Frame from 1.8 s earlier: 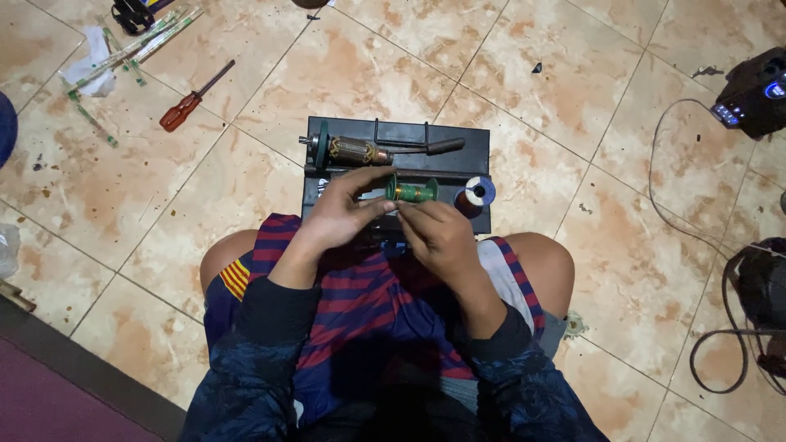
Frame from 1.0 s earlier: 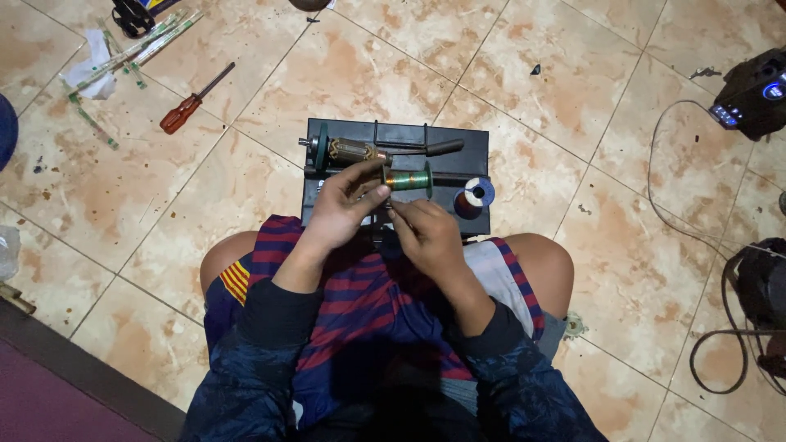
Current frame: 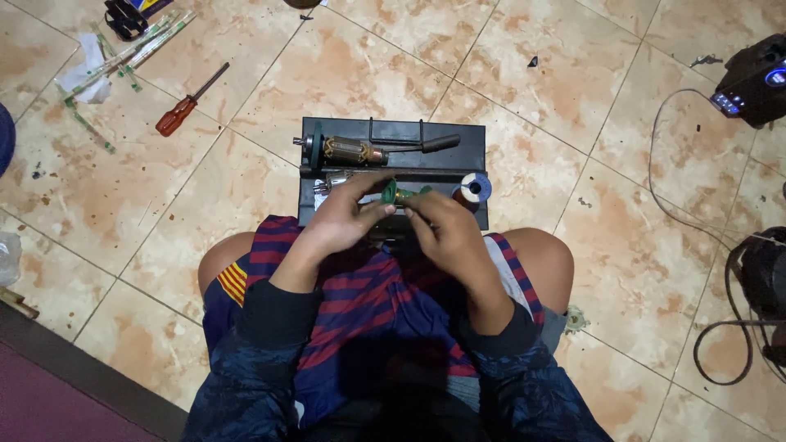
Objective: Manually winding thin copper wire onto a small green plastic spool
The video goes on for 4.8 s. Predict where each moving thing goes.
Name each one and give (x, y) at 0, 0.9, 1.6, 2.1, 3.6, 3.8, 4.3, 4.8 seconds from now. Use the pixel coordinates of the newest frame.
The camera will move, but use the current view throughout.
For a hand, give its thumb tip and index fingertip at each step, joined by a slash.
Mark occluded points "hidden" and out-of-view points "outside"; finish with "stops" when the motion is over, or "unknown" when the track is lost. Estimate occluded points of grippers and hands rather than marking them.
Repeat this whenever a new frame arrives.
green plastic spool with copper wire: (407, 196) (405, 197) (408, 190) (408, 187) (406, 194) (406, 189) (402, 185) (410, 222)
left hand: (391, 209)/(393, 175) (390, 211)/(395, 173) (389, 208)/(388, 168) (390, 201)/(385, 163) (388, 209)/(389, 170) (386, 201)/(382, 166) (381, 190)/(375, 166) (388, 226)/(395, 202)
right hand: (407, 214)/(401, 205) (410, 209)/(400, 203) (401, 212)/(393, 207) (397, 213)/(390, 208) (402, 216)/(398, 210) (402, 216)/(393, 212) (392, 212)/(385, 205) (401, 209)/(398, 211)

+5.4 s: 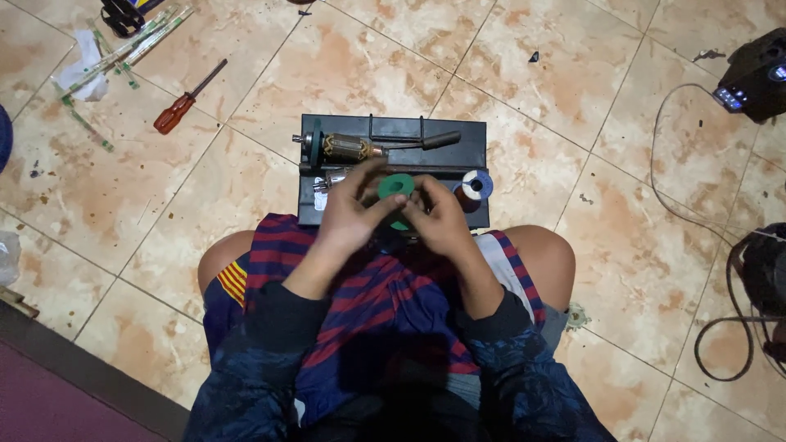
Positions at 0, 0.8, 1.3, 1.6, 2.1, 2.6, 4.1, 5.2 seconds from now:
green plastic spool with copper wire: (397, 200) (412, 201) (420, 197) (398, 179) (401, 194) (404, 179) (404, 196) (398, 181)
left hand: (403, 202)/(388, 162) (413, 301)/(427, 299) (429, 237)/(398, 181) (403, 205)/(377, 165) (394, 210)/(397, 174) (390, 204)/(382, 167) (390, 215)/(391, 174) (381, 204)/(392, 180)
right hand: (405, 204)/(401, 191) (414, 199)/(411, 190) (437, 190)/(428, 187) (414, 212)/(411, 203) (432, 211)/(427, 206) (433, 183)/(421, 186) (432, 184)/(424, 189) (426, 217)/(424, 215)

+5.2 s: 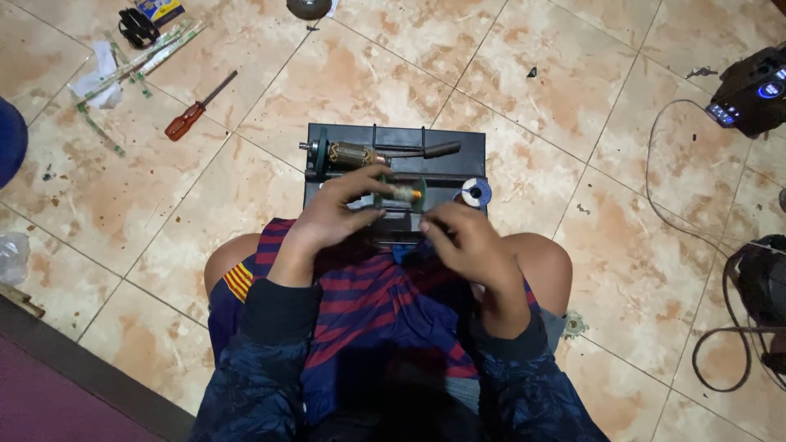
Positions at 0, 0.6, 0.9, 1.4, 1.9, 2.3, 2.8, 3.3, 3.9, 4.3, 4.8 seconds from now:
green plastic spool with copper wire: (399, 193) (399, 187) (416, 225) (396, 190) (405, 206) (402, 211) (398, 195) (416, 230) (400, 190) (413, 230) (419, 220)
small blue spool: (407, 253) (407, 253) (407, 253) (407, 253) (407, 253) (407, 253) (407, 253) (428, 255) (411, 252) stops
left hand: (382, 215)/(393, 191) (382, 209)/(386, 189) (391, 238)/(402, 219) (378, 208)/(390, 186) (386, 225)/(390, 199) (382, 224)/(397, 205) (382, 216)/(387, 194) (389, 237)/(403, 224) (381, 210)/(391, 181) (390, 238)/(404, 219) (396, 233)/(403, 211)
right hand: (426, 228)/(424, 225) (421, 231)/(419, 237) (439, 208)/(439, 211) (421, 241)/(420, 244) (420, 223)/(414, 223) (435, 226)/(433, 229) (419, 240)/(415, 246) (436, 205)/(438, 209) (422, 235)/(419, 239) (437, 208)/(434, 214) (442, 200)/(435, 204)

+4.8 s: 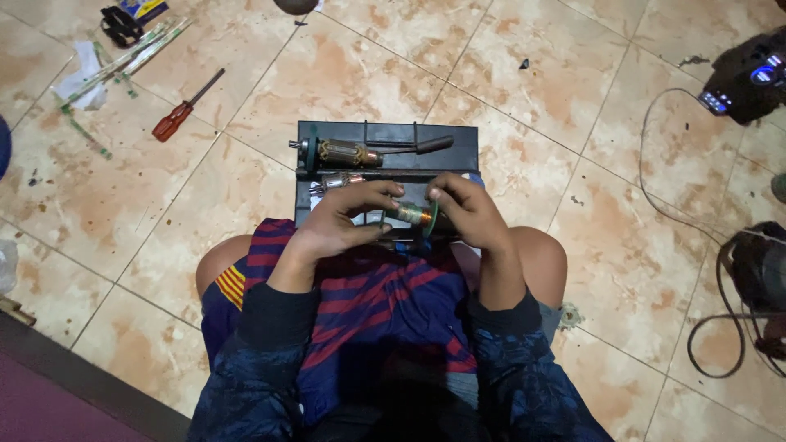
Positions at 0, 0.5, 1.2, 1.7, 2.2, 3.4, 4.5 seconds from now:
green plastic spool with copper wire: (411, 215) (413, 197) (406, 214) (394, 173) (400, 213) (406, 231) (387, 181)
left hand: (389, 229)/(395, 206) (402, 225)/(399, 178) (386, 232)/(390, 191) (382, 197)/(378, 170) (386, 233)/(392, 200) (383, 244)/(396, 216) (381, 206)/(380, 178)
right hand: (434, 194)/(428, 199) (444, 174)/(431, 179) (432, 190)/(426, 193) (413, 208)/(407, 213) (427, 211)/(422, 209) (432, 213)/(428, 217) (414, 233)/(411, 236)

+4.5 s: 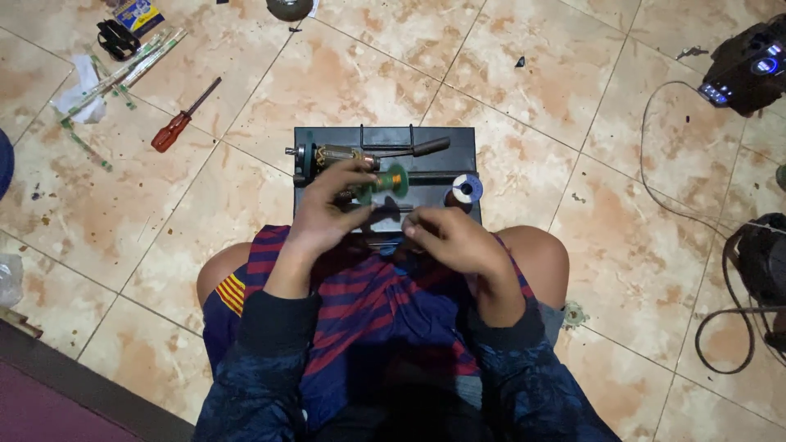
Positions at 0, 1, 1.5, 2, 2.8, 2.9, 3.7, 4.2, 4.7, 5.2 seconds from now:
green plastic spool with copper wire: (384, 183) (392, 209) (400, 224) (390, 222) (375, 163) (370, 158) (384, 187) (385, 203) (390, 201) (381, 226)
small blue spool: (388, 249) (388, 249) (388, 249) (388, 249) (389, 257) (386, 271) (418, 254) (410, 257) (402, 260) (402, 260)
left hand: (378, 208)/(377, 180) (374, 229)/(372, 184) (379, 237)/(384, 200) (377, 232)/(385, 201) (376, 194)/(354, 155) (368, 188)/(347, 156) (371, 213)/(359, 170) (369, 225)/(362, 180) (375, 226)/(368, 180) (365, 239)/(366, 196)
right hand: (412, 234)/(409, 237) (417, 214)/(411, 215) (427, 203)/(423, 198) (413, 213)/(413, 213) (399, 237)/(399, 244) (394, 245)/(396, 258) (418, 221)/(416, 223) (420, 211)/(415, 208) (413, 218)/(404, 215) (413, 216)/(405, 215)

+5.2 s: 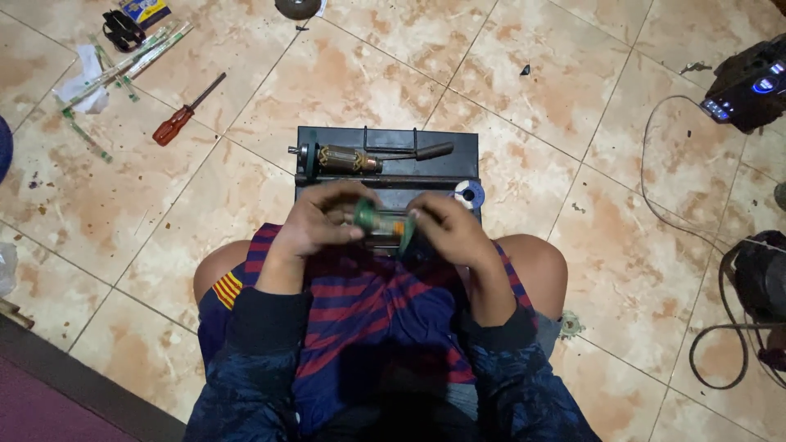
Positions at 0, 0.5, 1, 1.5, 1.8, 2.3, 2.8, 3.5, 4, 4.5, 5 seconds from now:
green plastic spool with copper wire: (383, 225) (387, 216) (371, 177) (378, 222) (382, 183) (372, 183) (376, 193) (383, 211) (387, 212) (389, 221) (382, 183)
left hand: (367, 238)/(369, 195) (366, 232)/(371, 190) (360, 201)/(342, 162) (371, 238)/(373, 200) (379, 213)/(356, 181) (368, 202)/(356, 168) (372, 209)/(364, 173) (376, 223)/(375, 186) (378, 229)/(376, 195) (377, 229)/(382, 203) (386, 210)/(374, 180)
right hand: (415, 216)/(408, 215) (422, 214)/(413, 216) (389, 221)/(405, 156) (408, 226)/(406, 223) (414, 222)/(409, 222) (407, 231)/(403, 231) (409, 232)/(407, 233) (411, 234)/(411, 238) (422, 226)/(420, 224) (417, 224)/(414, 224) (416, 218)/(410, 226)

